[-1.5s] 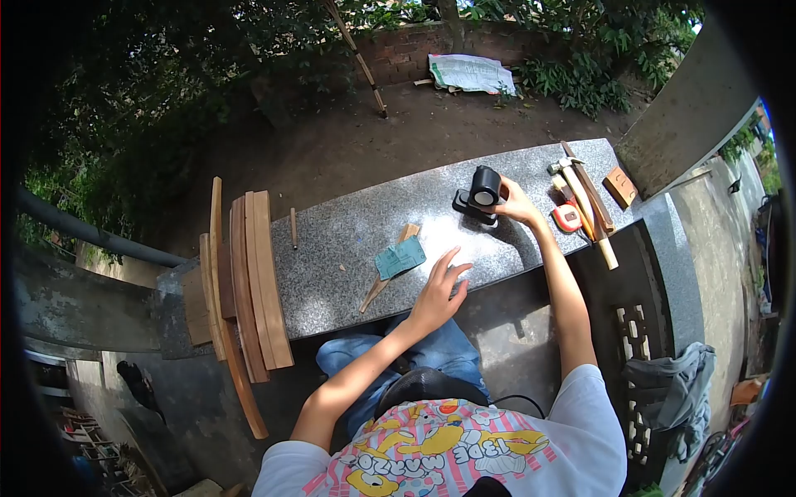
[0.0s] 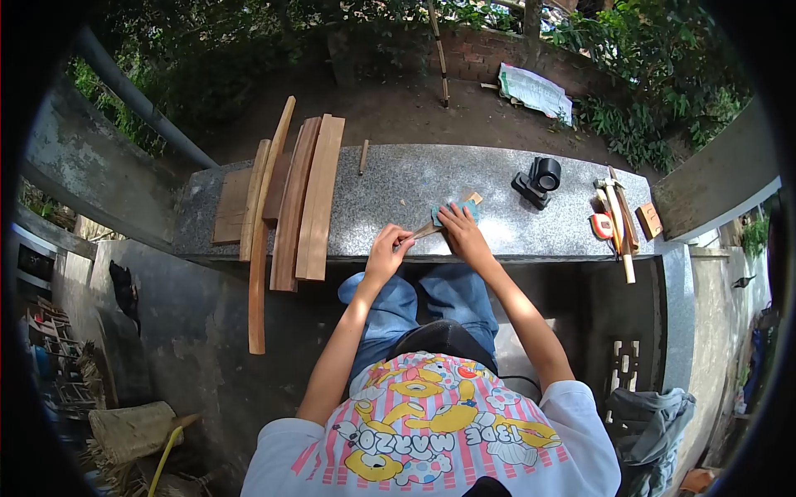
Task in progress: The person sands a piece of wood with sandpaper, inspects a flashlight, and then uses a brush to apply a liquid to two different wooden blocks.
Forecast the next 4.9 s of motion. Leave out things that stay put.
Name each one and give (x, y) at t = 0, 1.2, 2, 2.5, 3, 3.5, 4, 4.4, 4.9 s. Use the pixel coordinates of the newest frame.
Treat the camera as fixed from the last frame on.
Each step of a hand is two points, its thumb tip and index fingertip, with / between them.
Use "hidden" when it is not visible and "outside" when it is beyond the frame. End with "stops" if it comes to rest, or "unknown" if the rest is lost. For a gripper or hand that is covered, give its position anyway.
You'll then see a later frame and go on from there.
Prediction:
blue-green sandpaper: (455, 214) (456, 228) (473, 217) (448, 231) (435, 233) (443, 229) (445, 232) (426, 238) (428, 238)
thin tapered light wood piece: (439, 224) (439, 233) (438, 234) (441, 237) (443, 237) (438, 239) stops
left hand: (414, 244)/(411, 235) (409, 246)/(407, 238) (402, 237)/(399, 240) stops
right hand: (448, 234)/(438, 212) (454, 246)/(445, 224) (457, 233)/(452, 216) (447, 248)/(441, 229) (437, 255)/(427, 235) (440, 250)/(431, 231) (442, 258)/(431, 233) (427, 258)/(415, 237) (431, 262)/(416, 239)

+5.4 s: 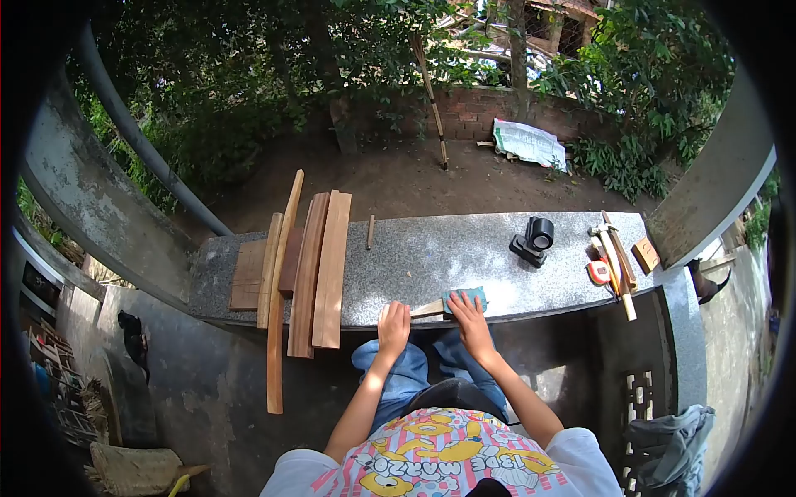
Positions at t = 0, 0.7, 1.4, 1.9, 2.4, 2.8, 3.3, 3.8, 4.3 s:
blue-green sandpaper: (464, 301) (430, 303) (460, 285) (461, 283) (454, 285) (429, 294) (426, 296) (426, 297) (442, 295)
left hand: (409, 308)/(406, 313) (406, 305)/(403, 311) (401, 294)/(403, 311) (400, 296)/(402, 313) (397, 296)/(403, 313) (399, 297)/(404, 317) (398, 297)/(404, 316) (401, 299)/(404, 317) (400, 303)/(402, 318)
right hand: (463, 322)/(450, 300) (433, 325)/(415, 305) (456, 304)/(446, 286) (455, 302)/(445, 285) (451, 305)/(440, 287) (431, 316)/(417, 297) (430, 312)/(418, 297) (432, 317)/(417, 301) (442, 310)/(431, 296)

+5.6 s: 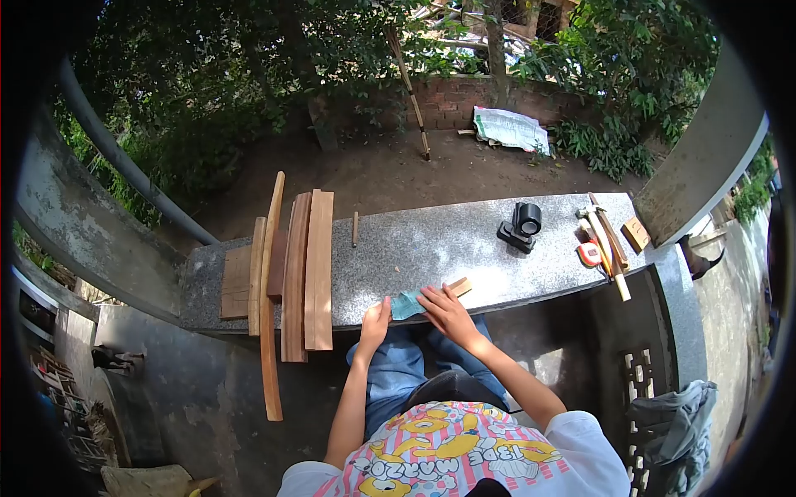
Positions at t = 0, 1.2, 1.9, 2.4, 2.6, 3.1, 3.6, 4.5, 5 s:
blue-green sandpaper: (410, 304) (516, 280) (523, 282) stops
orange-handled paintbrush: (593, 237) (593, 237) (593, 237) (597, 246) (597, 247) (600, 248) (618, 231) (417, 283) (489, 259)
right hand: (428, 314)/(422, 294) (524, 297)/(525, 276) (604, 268)/(610, 265) (600, 260)/(606, 262) (598, 261)/(605, 262) (599, 261)/(607, 260) (630, 237)/(625, 234) (406, 282)/(407, 282) (476, 258)/(476, 258)

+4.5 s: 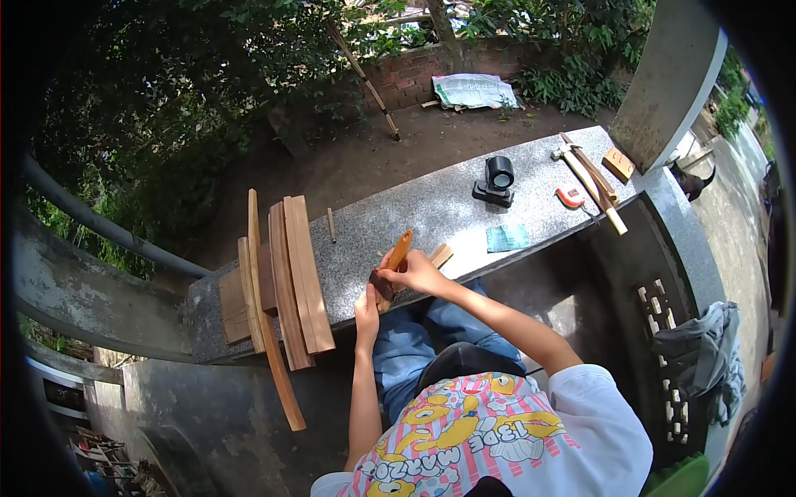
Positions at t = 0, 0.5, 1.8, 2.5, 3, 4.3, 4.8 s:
thin tapered light wood piece: (417, 275) (417, 274) (395, 250) (415, 268) (413, 273) (414, 270) (410, 275)
orange-handled paintbrush: (392, 263) (461, 220) (409, 247) (397, 265) (418, 256) (402, 280) (437, 240)
right hand: (384, 265)/(386, 265) (450, 224)/(451, 224) (404, 247)/(402, 247) (394, 265)/(396, 266) (413, 256)/(412, 254) (399, 280)/(396, 272) (433, 241)/(428, 241)

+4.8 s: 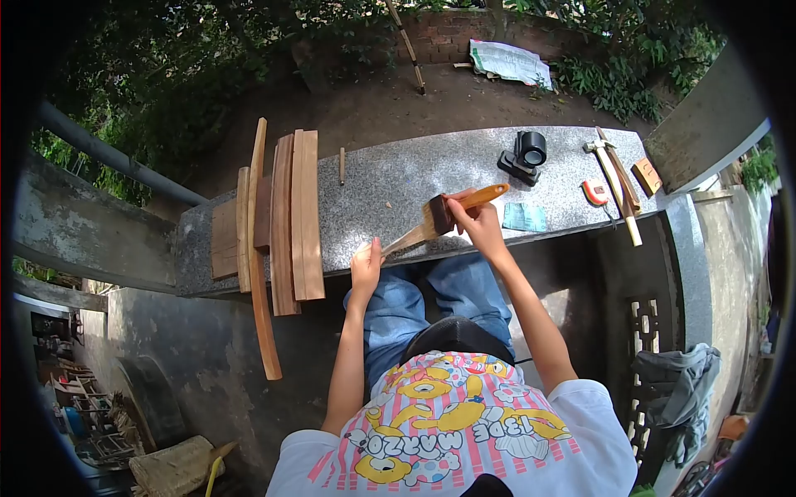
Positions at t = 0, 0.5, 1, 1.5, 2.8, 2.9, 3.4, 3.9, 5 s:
thin tapered light wood piece: (418, 234) (419, 230) (415, 232) (417, 232) (417, 231) (423, 229) (419, 231) (421, 230) (560, 231)
orange-handled paintbrush: (459, 204) (499, 188) (478, 202) (424, 228) (458, 213) (492, 198) (475, 218) (438, 237) (586, 254)
right hand: (453, 204)/(447, 202) (487, 185)/(486, 186) (472, 195)/(467, 197) (421, 225)/(416, 224) (451, 214)/(450, 217) (481, 195)/(479, 197) (466, 212)/(465, 210) (438, 235)/(435, 228) (586, 224)/(581, 232)

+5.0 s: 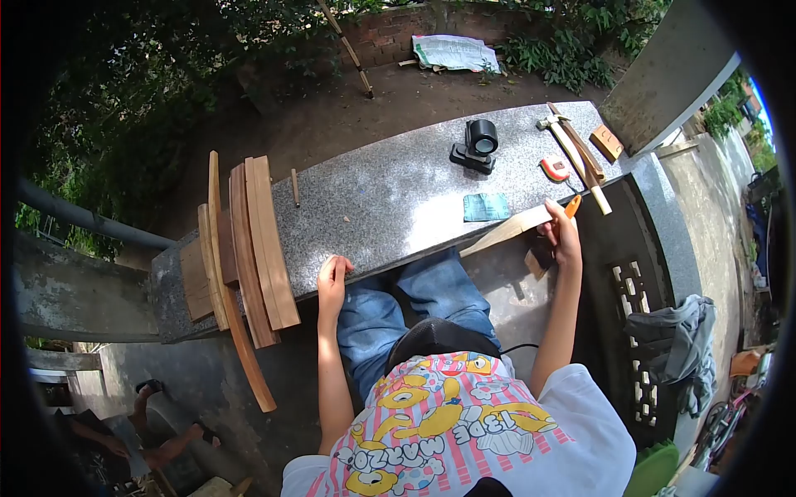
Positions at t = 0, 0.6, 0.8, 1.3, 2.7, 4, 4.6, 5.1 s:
thin tapered light wood piece: (510, 227) (528, 171) (515, 176) stops
orange-handled paintbrush: (553, 234) (549, 226) (552, 231) (559, 231) (528, 222) (495, 331) (539, 348) (434, 233)
reddish-brown wooden block: (228, 246) (228, 246) (228, 246) (228, 263) (340, 233) (385, 231) stops
left hand: (341, 258)/(348, 270) (345, 258)/(350, 268) (346, 259)/(350, 267) (258, 278)/(229, 277) (329, 261)/(308, 249) (403, 362)/(404, 369) (464, 348)/(458, 350) (372, 272)/(333, 243)
right hand: (549, 204)/(545, 213) (549, 191)/(540, 214) (546, 193)/(541, 221) (547, 186)/(545, 213) (508, 186)/(499, 217) (465, 344)/(462, 330) (526, 373)/(515, 350) (432, 197)/(410, 203)

